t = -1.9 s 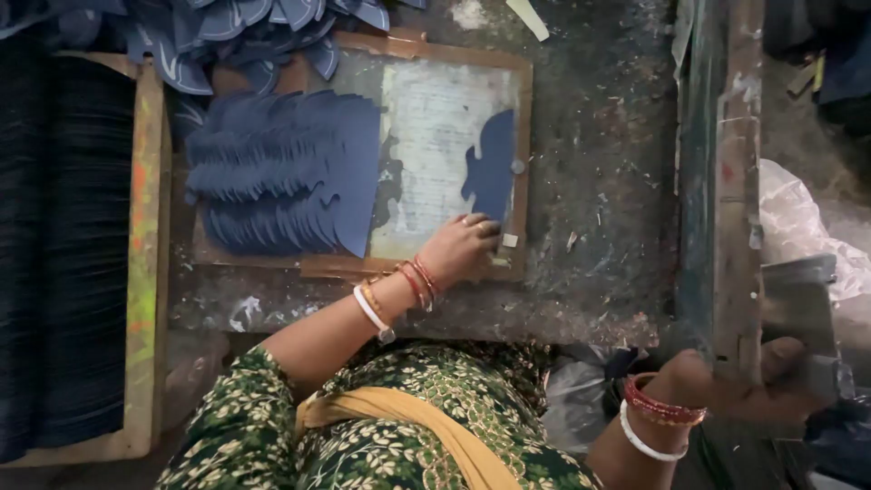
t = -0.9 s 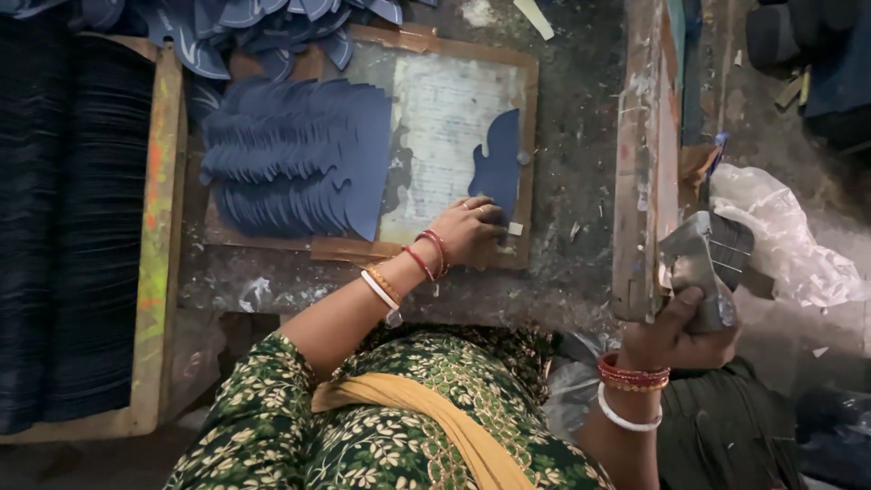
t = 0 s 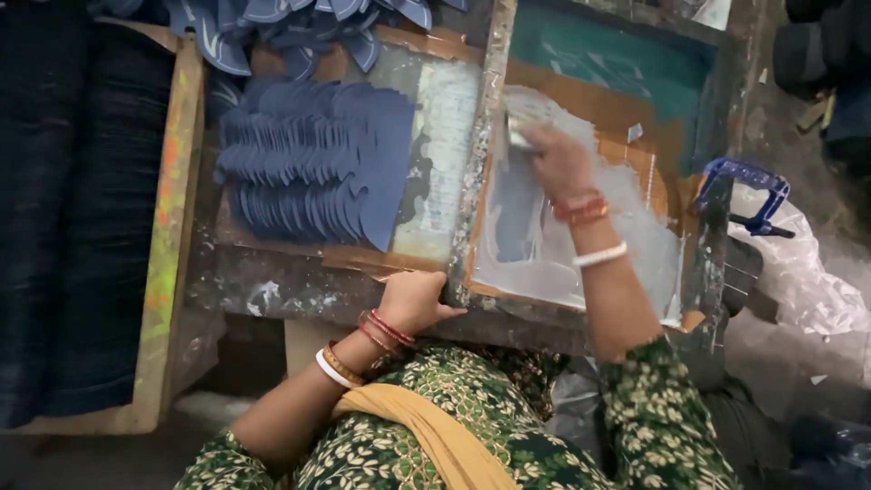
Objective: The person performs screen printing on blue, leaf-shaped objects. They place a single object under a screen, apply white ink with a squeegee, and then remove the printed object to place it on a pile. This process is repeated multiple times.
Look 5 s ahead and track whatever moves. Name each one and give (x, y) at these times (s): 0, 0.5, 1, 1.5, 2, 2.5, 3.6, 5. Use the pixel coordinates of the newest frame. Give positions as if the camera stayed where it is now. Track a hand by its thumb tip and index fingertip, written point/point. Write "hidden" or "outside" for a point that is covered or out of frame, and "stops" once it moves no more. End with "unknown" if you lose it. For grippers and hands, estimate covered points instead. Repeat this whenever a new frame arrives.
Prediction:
wooden screen printing frame: (599, 163) (604, 164) (748, 182) (748, 182) (760, 193) (770, 216) (743, 201) (597, 161)
small flat squeegee: (524, 133) (525, 276) (812, 340) (819, 347) (843, 359) (848, 370) (791, 333) (556, 279)
blue leaf-shaped piece: hidden hidden hidden hidden (506, 127) (518, 182) (528, 110) hidden
left hand: (461, 312)/(431, 295) (470, 316)/(451, 296) (506, 188)/(498, 172) (399, 174)/(386, 157) (510, 205)/(520, 182) (508, 272)/(518, 253) (531, 186)/(534, 181) (463, 307)/(435, 295)
right hand: (536, 155)/(517, 129) (533, 306)/(525, 284) (804, 363)/(810, 351) (800, 372)/(798, 374) (808, 398)/(844, 391) (813, 405)/(834, 389) (780, 352)/(771, 348) (558, 289)/(556, 268)

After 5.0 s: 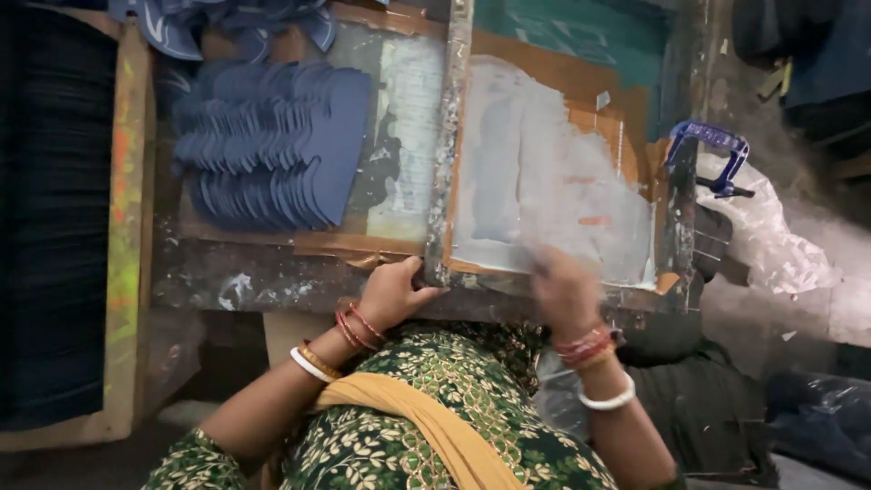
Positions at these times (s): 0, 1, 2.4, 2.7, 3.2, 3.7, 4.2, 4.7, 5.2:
wooden screen printing frame: (565, 136) (551, 135) (709, 167) (722, 168) (721, 172) (569, 142) (564, 152) (563, 143) (705, 138)
small flat squeegee: (533, 256) (516, 256) (784, 318) (796, 318) (790, 306) (513, 263) (486, 127) (507, 264) (780, 291)
blue leaf-shaped piece: hidden hidden (433, 203) (489, 105) (488, 166) hidden hidden hidden (495, 175)
left hand: (444, 291)/(416, 282) (442, 293)/(415, 279) (437, 282)/(445, 256) (498, 182)/(502, 169) (483, 254)/(495, 240) (449, 274)/(448, 273) (440, 307)/(410, 287) (457, 308)/(446, 274) (478, 164)/(473, 140)
right hand: (536, 265)/(533, 245) (520, 283)/(512, 260) (767, 347)/(802, 348) (782, 339)/(806, 326) (780, 330)/(777, 324) (521, 279)/(518, 258) (502, 146)/(487, 123) (520, 287)/(513, 265) (771, 312)/(775, 301)

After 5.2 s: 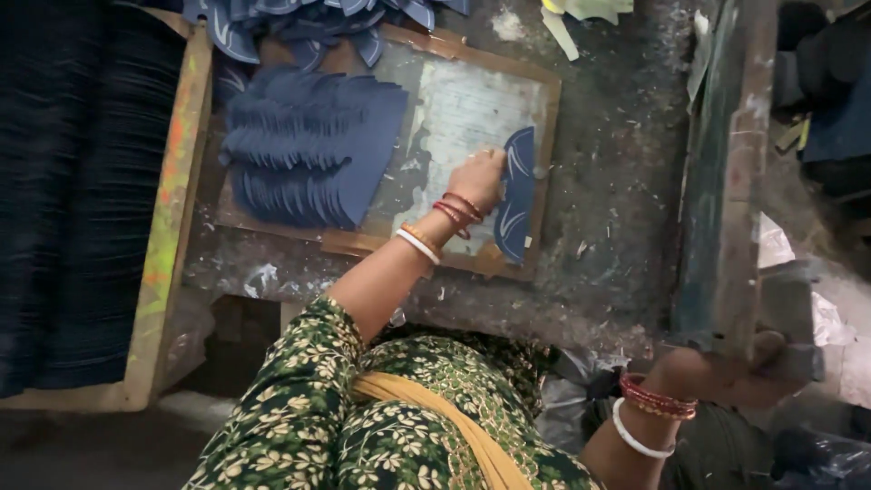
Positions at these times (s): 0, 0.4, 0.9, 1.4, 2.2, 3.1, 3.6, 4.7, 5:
wooden screen printing frame: (724, 170) (729, 184) (726, 198) (750, 212) (584, 170) (592, 169) (727, 193) (729, 201) (734, 220)
small flat squeegee: (789, 320) (798, 336) (799, 345) (819, 355) (522, 189) (576, 275) (799, 354) (801, 358) (790, 357)
fanned stack of blue pieces: (313, 147) (313, 147) (313, 147) (313, 147) (313, 147) (313, 147) (313, 147) (342, 157) (339, 152)
blue leaf-shaped piece: hidden hidden (497, 155) (517, 183) hidden hidden (517, 198) hidden hidden
left hand: (501, 180)/(498, 157) (364, 123)/(350, 104) (491, 221)/(505, 206) (503, 265)/(521, 245) (459, 309)/(429, 295) (485, 320)/(466, 301) (500, 181)/(496, 165) (424, 220)/(419, 203) (501, 205)/(510, 195)
right hand: (780, 338)/(784, 330) (782, 356)/(789, 353) (771, 360)/(804, 369) (798, 384)/(811, 380) (520, 194)/(528, 192) (571, 294)/(580, 281) (774, 377)/(807, 381) (783, 380)/(773, 381) (772, 377)/(799, 382)

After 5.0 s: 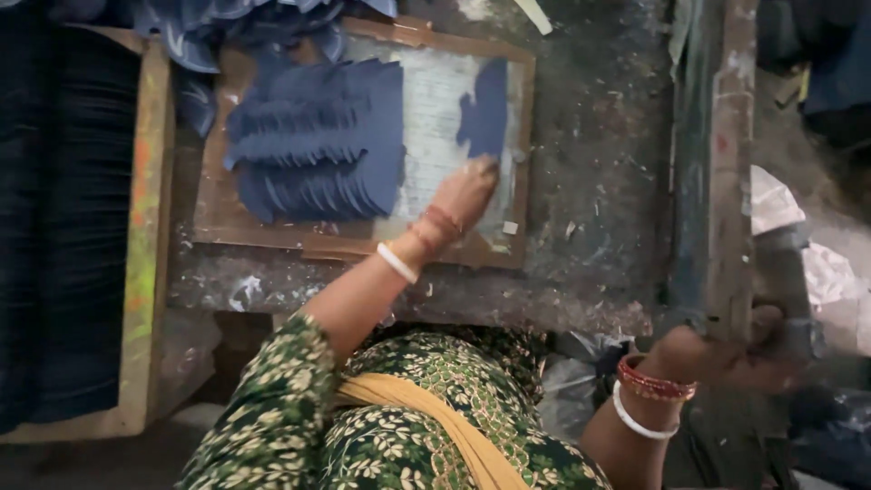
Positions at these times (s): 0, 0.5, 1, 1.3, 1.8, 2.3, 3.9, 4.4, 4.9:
wooden screen printing frame: (714, 163) (713, 174) (597, 139) (559, 141) (555, 141) (635, 134) hidden hidden (646, 48)
small flat squeegee: (784, 293) (783, 293) (584, 277) (491, 173) (479, 238) (673, 260) hidden hidden hidden
blue leaf-shaped piece: (485, 113) (486, 160) (488, 167) (488, 167) (488, 167) (488, 167) hidden hidden hidden
blue leaf-shaped piece: hidden hidden hidden hidden hidden hidden (476, 107) (480, 152) (483, 154)
left hand: (486, 182)/(493, 171) (487, 245)/(497, 228) (477, 260)/(492, 265) (448, 294)/(416, 281) (446, 304)/(411, 286) (508, 270)/(515, 241) (493, 176)/(495, 171) (478, 243)/(488, 228) (479, 240)/(491, 228)
right hand: (768, 315)/(795, 317) (774, 321)/(769, 325) (581, 268)/(592, 256) (508, 175)/(509, 170) (496, 253)/(473, 236) (607, 270)/(621, 250) unknown

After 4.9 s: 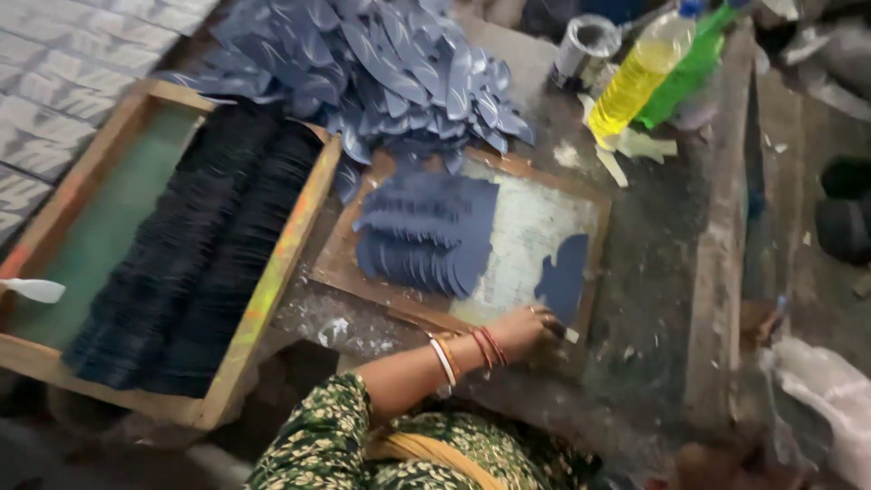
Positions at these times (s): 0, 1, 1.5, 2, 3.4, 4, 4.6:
wooden screen printing frame: (728, 231) (634, 268) (630, 281) (630, 276) (771, 339) (779, 343) (780, 341)
small flat squeegee: hidden (569, 364) (570, 243) (591, 367) outside outside outside
blue leaf-shaped piece: hidden hidden hidden hidden (465, 249) (516, 223) (571, 238)
left hand: (544, 356)/(557, 348) (499, 385)/(468, 367) (496, 392)/(466, 372) (501, 388)/(475, 371) (464, 323)/(464, 315) (532, 278)/(527, 281) (565, 294)/(571, 293)
right hand: (777, 451)/(781, 451) (580, 379)/(578, 361) (580, 256)/(573, 239) (591, 386)/(593, 370) outside outside outside

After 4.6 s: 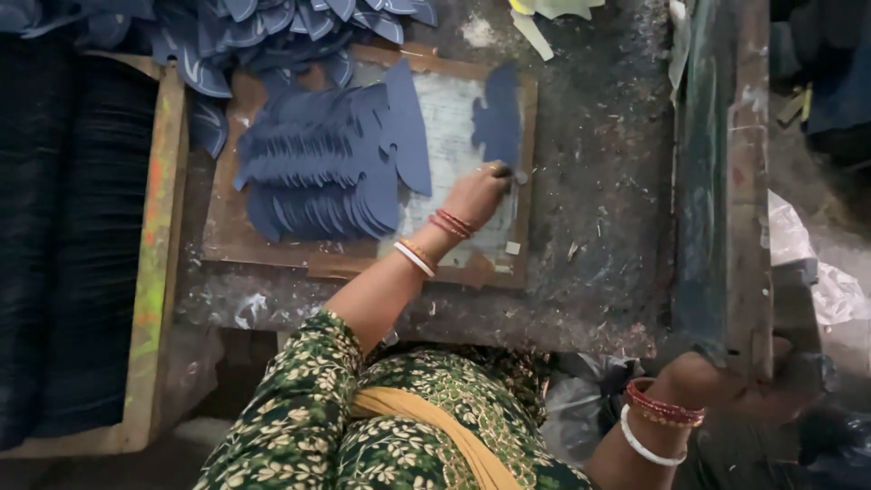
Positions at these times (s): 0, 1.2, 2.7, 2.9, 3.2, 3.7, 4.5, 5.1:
wooden screen printing frame: (724, 184) (575, 152) (562, 160) (564, 158) (559, 158) (680, 176) (692, 176) (687, 179)
small flat squeegee: (799, 324) (514, 239) (488, 169) (491, 260) (545, 261) (752, 309) (760, 308) (747, 296)
blue leaf-shaped piece: (497, 120) hidden hidden hidden hidden (497, 201) hidden hidden
blue leaf-shaped piece: (407, 129) (407, 129) (407, 129) (407, 129) (407, 129) (407, 129) (485, 119) (495, 182)
left hand: (502, 186)/(509, 182) (456, 289)/(451, 283) (454, 312)/(423, 302) (454, 313)/(423, 302) (458, 312)/(430, 295) (477, 190)/(466, 178) (505, 197)/(505, 189) (492, 266)/(507, 246)
right hand: (786, 338)/(778, 344) (537, 258)/(527, 241) (507, 184)/(493, 165) (503, 280)/(487, 263) (557, 279)/(554, 263) (744, 324)/(745, 319) (762, 325)/(753, 324) (748, 317)/(742, 312)

